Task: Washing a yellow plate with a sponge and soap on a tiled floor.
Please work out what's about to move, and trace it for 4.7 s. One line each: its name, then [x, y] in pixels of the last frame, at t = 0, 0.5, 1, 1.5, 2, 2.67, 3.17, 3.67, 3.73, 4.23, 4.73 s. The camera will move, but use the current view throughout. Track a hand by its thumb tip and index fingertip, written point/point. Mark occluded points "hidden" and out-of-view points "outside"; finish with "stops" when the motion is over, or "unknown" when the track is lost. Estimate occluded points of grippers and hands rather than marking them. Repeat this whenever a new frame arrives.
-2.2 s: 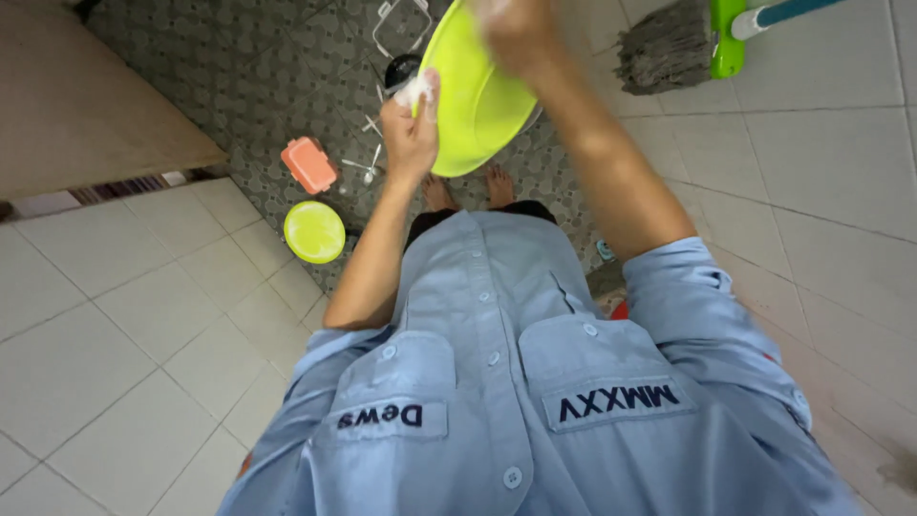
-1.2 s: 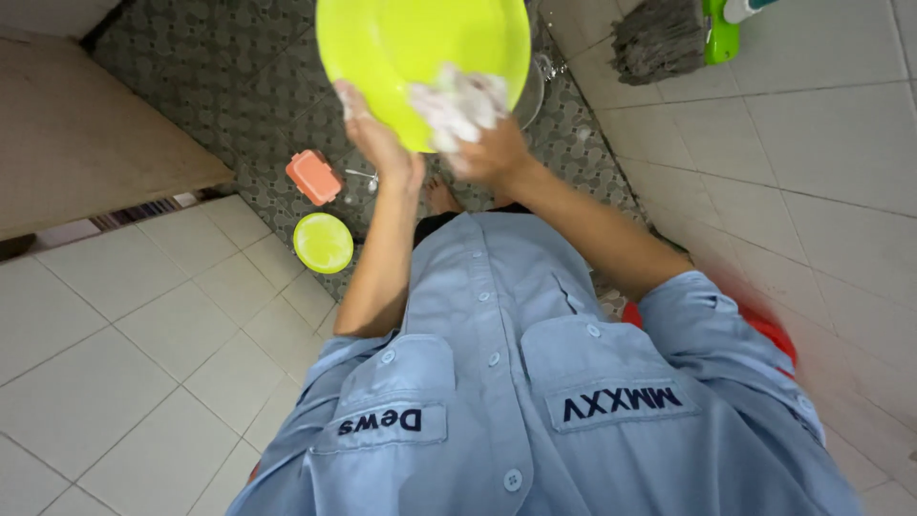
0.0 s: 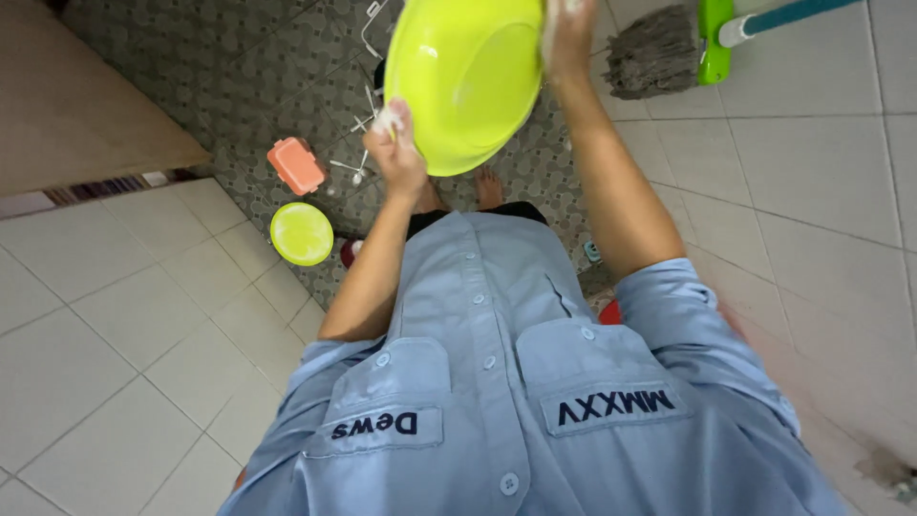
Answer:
large yellow-green deep plate: [466, 75] [470, 91] [398, 33] [456, 58] [466, 86] [463, 88] [486, 92] [452, 81] [428, 68] [460, 71] [444, 83]
soapy green sponge: hidden hidden [471, 59] [435, 53] hidden hidden hidden hidden hidden hidden hidden
left hand: [407, 104]/[418, 112] [419, 61]/[431, 71] [345, 84]/[354, 59] [380, 69]/[410, 64] [432, 65]/[450, 87] [412, 77]/[428, 97] [422, 85]/[428, 93] [378, 67]/[389, 53] [352, 65]/[367, 45] [400, 79]/[411, 76] [360, 103]/[375, 90]

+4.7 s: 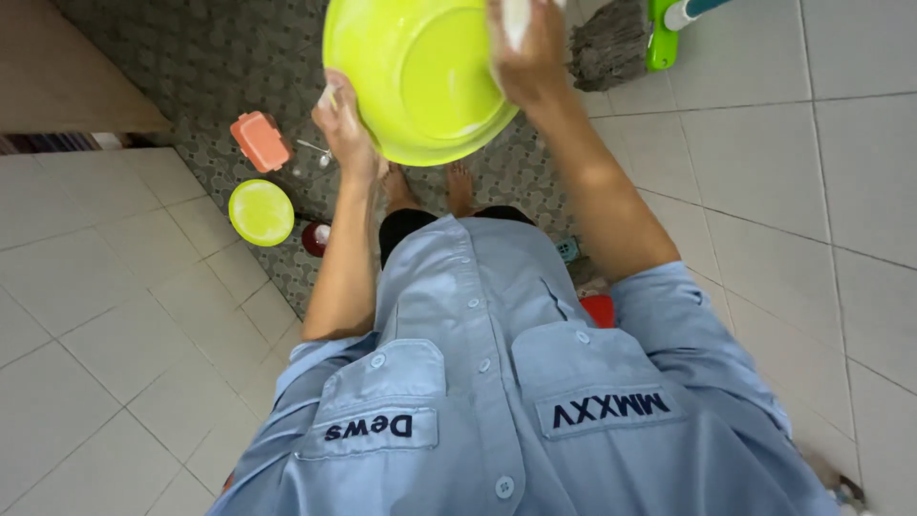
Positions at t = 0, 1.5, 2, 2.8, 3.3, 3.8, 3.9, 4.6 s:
large yellow-green deep plate: [427, 69] [453, 101] [461, 120] [410, 77] [398, 71] [400, 70] [399, 70] [376, 69]
soapy green sponge: hidden hidden hidden [438, 78] [436, 74] [445, 58] [447, 58] [480, 67]
left hand: [337, 85]/[353, 71] [412, 120]/[425, 119] [439, 139]/[443, 145] [349, 104]/[388, 87] [335, 102]/[370, 76] [326, 102]/[364, 67] [330, 104]/[365, 69] [313, 111]/[340, 69]
right hand: [488, 11]/[488, 0] [413, 67]/[415, 51] [452, 40]/[458, 43] [431, 114]/[403, 73] [438, 83]/[431, 49] [451, 61]/[493, 21] [449, 58]/[489, 24] [476, 75]/[462, 36]

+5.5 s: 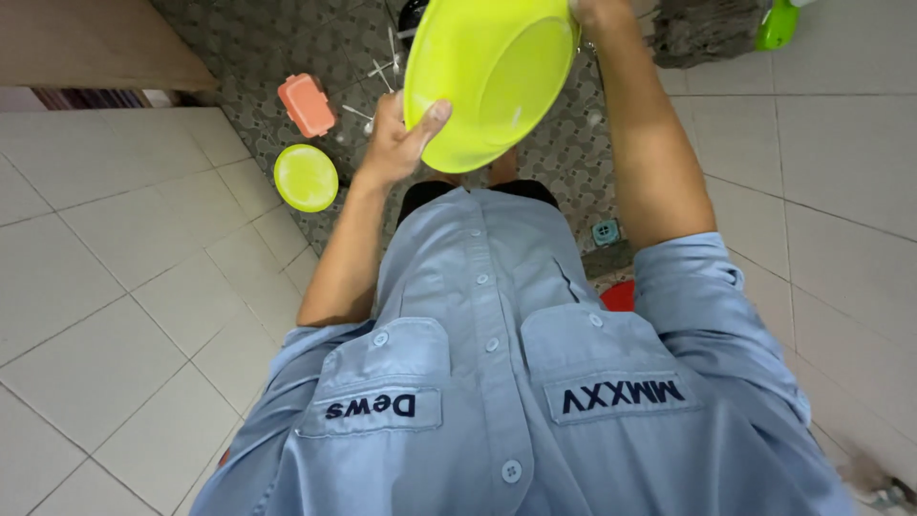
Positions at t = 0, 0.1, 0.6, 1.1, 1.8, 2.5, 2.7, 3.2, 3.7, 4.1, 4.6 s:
large yellow-green deep plate: [491, 75] [490, 63] [472, 8] [478, 26] [449, 30] [454, 46] [497, 61] [473, 38] [414, 68] [390, 103] [415, 116]
soapy green sponge: [572, 25] [578, 24] [610, 15] [522, 77] [582, 20] [474, 62] [484, 32] [494, 42] [506, 53] hidden hidden
left hand: [444, 102]/[451, 98] [431, 87]/[436, 88] [338, 17]/outside [444, 72]/[458, 63] [384, 50]/[384, 33] [399, 57]/[414, 54] [431, 70]/[428, 59] [467, 125]/[490, 70] [325, 21]/[326, 18] [336, 31]/[361, 17] [357, 42]/[368, 19]

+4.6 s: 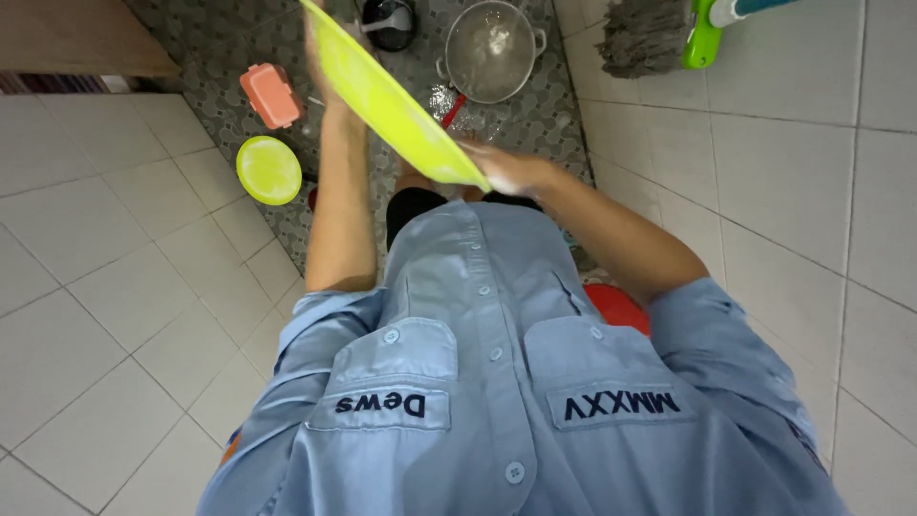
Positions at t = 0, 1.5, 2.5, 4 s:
large yellow-green deep plate: [394, 103] [415, 123] [413, 77] [308, 53]
soapy green sponge: hidden hidden [424, 127] [305, 52]
left hand: [325, 26]/outside [361, 73]/[375, 85] [357, 106]/[376, 98] [236, 66]/[263, 52]
right hand: [446, 160]/[427, 144] [438, 140]/[427, 131] [422, 173]/[413, 124] [287, 44]/[317, 33]

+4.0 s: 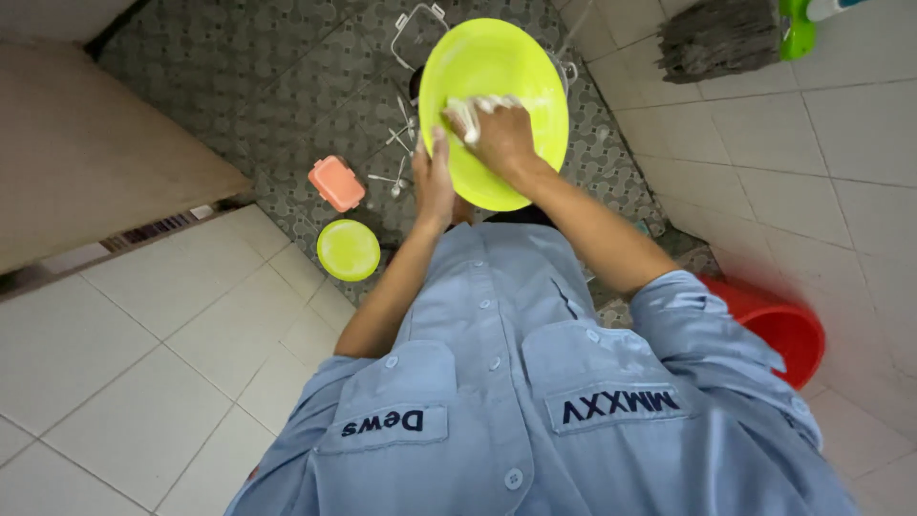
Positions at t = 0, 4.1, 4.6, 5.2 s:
large yellow-green deep plate: [493, 113] [486, 39] [470, 45] [458, 60]
soapy green sponge: [470, 118] [506, 33] [490, 43] [471, 59]
left hand: [439, 130]/[449, 119] [450, 94]/[431, 80] [438, 94]/[419, 78] [428, 111]/[404, 97]

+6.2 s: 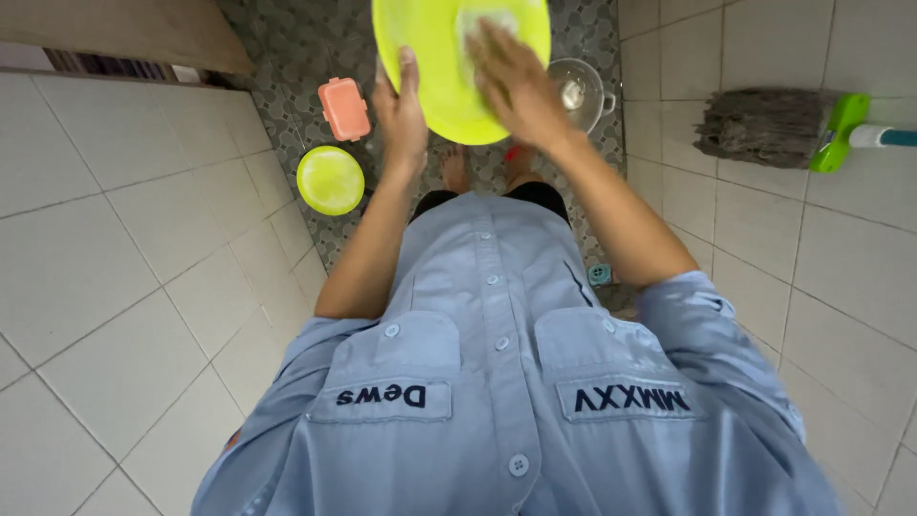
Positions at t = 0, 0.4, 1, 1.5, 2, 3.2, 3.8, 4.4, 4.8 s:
large yellow-green deep plate: [460, 46] [486, 57] [475, 40] [476, 47] [473, 51] [487, 65] [492, 71] [501, 62] [494, 54]
soapy green sponge: [487, 40] [513, 25] [473, 74] [489, 71] [497, 75] [493, 55] [504, 66] [504, 62] [475, 85]
left hand: [407, 53]/[414, 36] [433, 64]/[438, 48] [422, 53]/[425, 35] [413, 58]/[422, 42] [412, 58]/[422, 46] [432, 62]/[437, 39] [440, 68]/[446, 47] [434, 66]/[448, 47] [421, 60]/[437, 43]
right hand: [473, 77]/[460, 37] [491, 30]/[507, 14] [470, 94]/[474, 58] [489, 103]/[490, 60] [498, 106]/[494, 74] [503, 86]/[509, 30] [509, 96]/[513, 40] [501, 105]/[503, 48] [476, 126]/[467, 91]

